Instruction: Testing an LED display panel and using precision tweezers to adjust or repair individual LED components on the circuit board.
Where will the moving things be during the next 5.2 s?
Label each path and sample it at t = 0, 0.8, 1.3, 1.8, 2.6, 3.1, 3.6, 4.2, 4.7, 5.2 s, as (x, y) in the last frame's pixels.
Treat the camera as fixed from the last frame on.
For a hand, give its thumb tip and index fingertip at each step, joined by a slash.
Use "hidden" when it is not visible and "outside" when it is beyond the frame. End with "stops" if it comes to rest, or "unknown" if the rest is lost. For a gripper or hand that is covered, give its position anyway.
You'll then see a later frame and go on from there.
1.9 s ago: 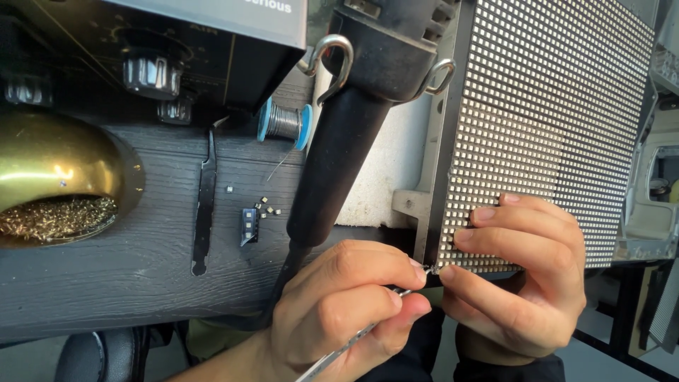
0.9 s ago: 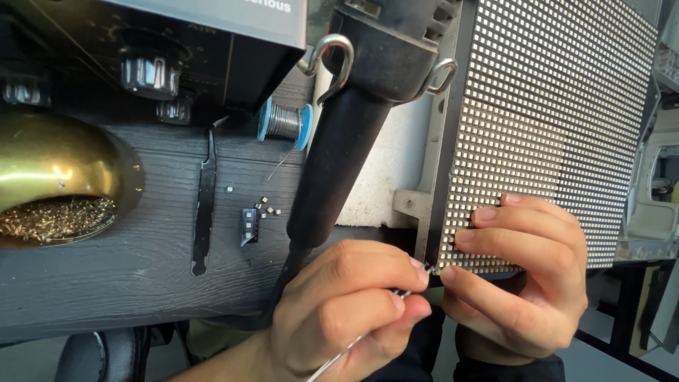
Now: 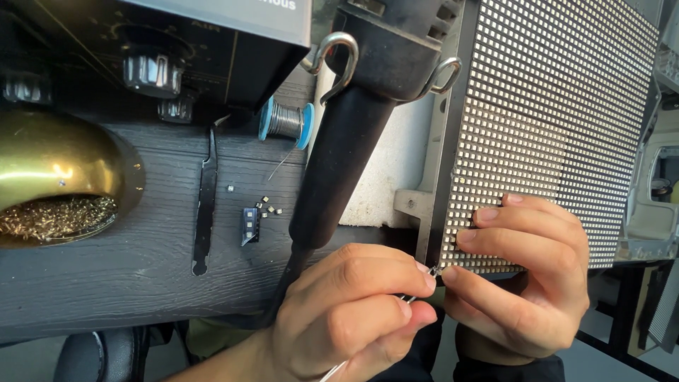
left hand: (424, 314)/(403, 309) (425, 312)/(405, 312) (424, 315)/(401, 314) (426, 311)/(402, 312) (421, 308)/(404, 308) (424, 311)/(406, 309) (424, 309)/(405, 311) (419, 311)/(401, 308) (419, 314)/(397, 308) (395, 322)/(387, 308)

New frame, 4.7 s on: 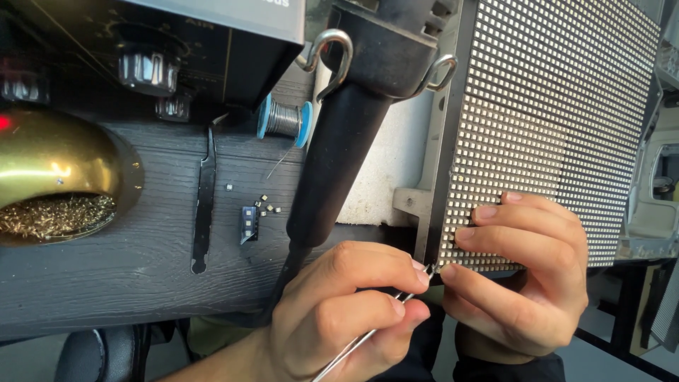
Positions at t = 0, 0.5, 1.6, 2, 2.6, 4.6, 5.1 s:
silver curved-tip tweezers: (367, 333) (371, 331) (385, 331) (387, 331) (386, 331) outside outside
left hand: (417, 316)/(396, 310) (394, 324)/(385, 309) (402, 329)/(391, 323) (405, 324)/(392, 323) (405, 326)/(394, 322) outside outside

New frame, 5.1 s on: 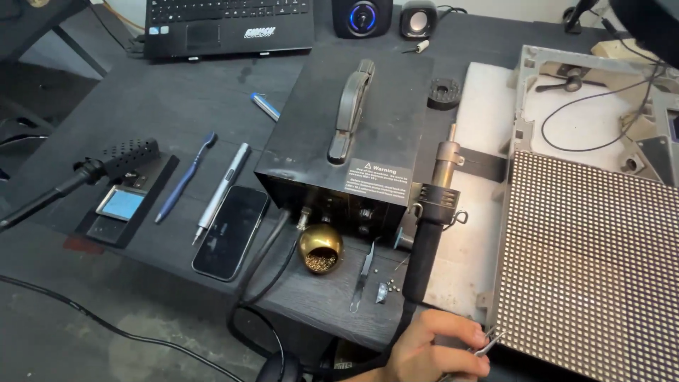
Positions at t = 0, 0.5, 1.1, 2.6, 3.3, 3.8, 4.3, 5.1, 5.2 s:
silver curved-tip tweezers: (472, 357) (458, 343) (437, 324) (423, 323) stops
left hand: (476, 357)/(486, 360) (470, 340)/(463, 339) (460, 323)/(457, 312) (448, 318)/(444, 310) stops

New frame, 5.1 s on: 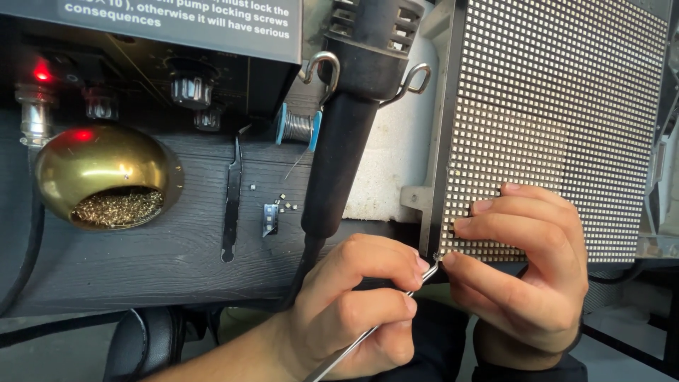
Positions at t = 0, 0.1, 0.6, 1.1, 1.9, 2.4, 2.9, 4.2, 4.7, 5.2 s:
left hand: (407, 309)/(406, 304) (408, 307)/(407, 300) (407, 301)/(407, 300) (406, 304)/(406, 303) (410, 322)/(408, 301) (407, 320)/(406, 298) (405, 300)/(406, 298) (401, 300)/(398, 297) (401, 299)/(399, 294) (416, 331)/(415, 299)
right hand: (456, 272)/(449, 260) (456, 272)/(449, 260) (458, 272)/(448, 260) (456, 272)/(449, 260) (457, 278)/(448, 257) (457, 274)/(448, 257) (454, 276)/(448, 260) (451, 274)/(448, 259) (451, 278)/(445, 258) (463, 272)/(481, 262)

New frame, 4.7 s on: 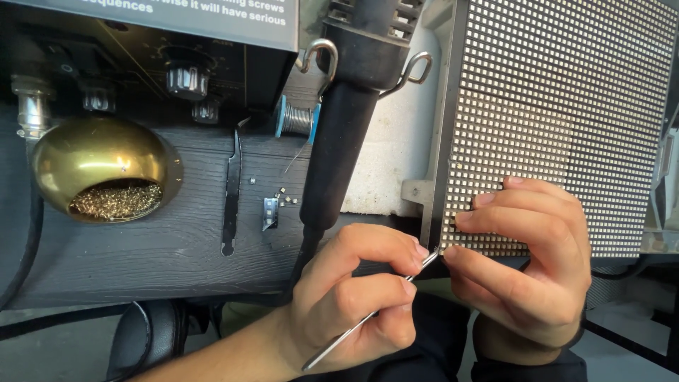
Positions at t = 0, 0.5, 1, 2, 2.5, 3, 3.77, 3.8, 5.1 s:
silver curved-tip tweezers: (371, 315) (388, 321) (458, 338) (495, 282) (500, 281) (501, 304) outside outside (525, 300)
left hand: (406, 293)/(405, 288) (422, 325)/(422, 293) (483, 345)/(475, 318) (505, 317)/(508, 319) (507, 317)/(515, 317) (506, 346)/(515, 345) outside outside (559, 299)/(556, 258)
right hand: (456, 272)/(451, 253) (469, 266)/(487, 256) (534, 288)/(549, 285) (561, 271)/(561, 273) (568, 272)/(562, 274) (557, 276)/(561, 271) outside outside (660, 289)/outside

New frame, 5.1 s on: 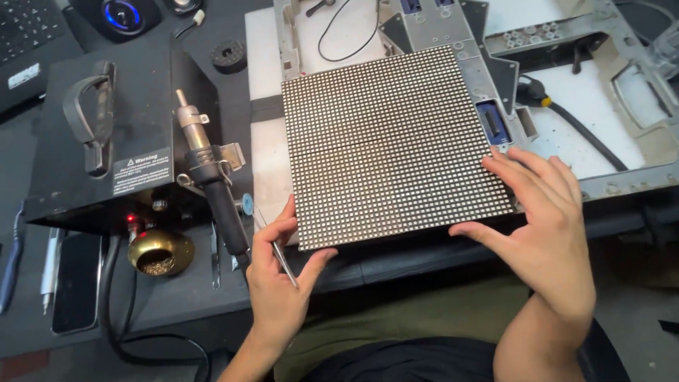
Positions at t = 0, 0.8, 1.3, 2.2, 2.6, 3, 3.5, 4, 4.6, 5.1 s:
silver curved-tip tweezers: (278, 250) (253, 261) (247, 267) (278, 271) (256, 272) (252, 238) (254, 252) (231, 269) (202, 289) (202, 289)
square LED display panel: (387, 143) (370, 158) (373, 158) (384, 160) (364, 170) (350, 177) stops
left hand: (331, 251)/(297, 225) (309, 266)/(279, 242) (304, 268)/(271, 243) (338, 280)/(298, 254) (262, 290)/(258, 263) (255, 256)/(255, 245) (235, 246)/(254, 239) (241, 246)/(251, 246) (248, 290)/(256, 283) (197, 299)/(194, 295)
right hand: (451, 230)/(484, 165) (456, 231)/(478, 167) (459, 226)/(482, 165) (480, 230)/(494, 173) unknown

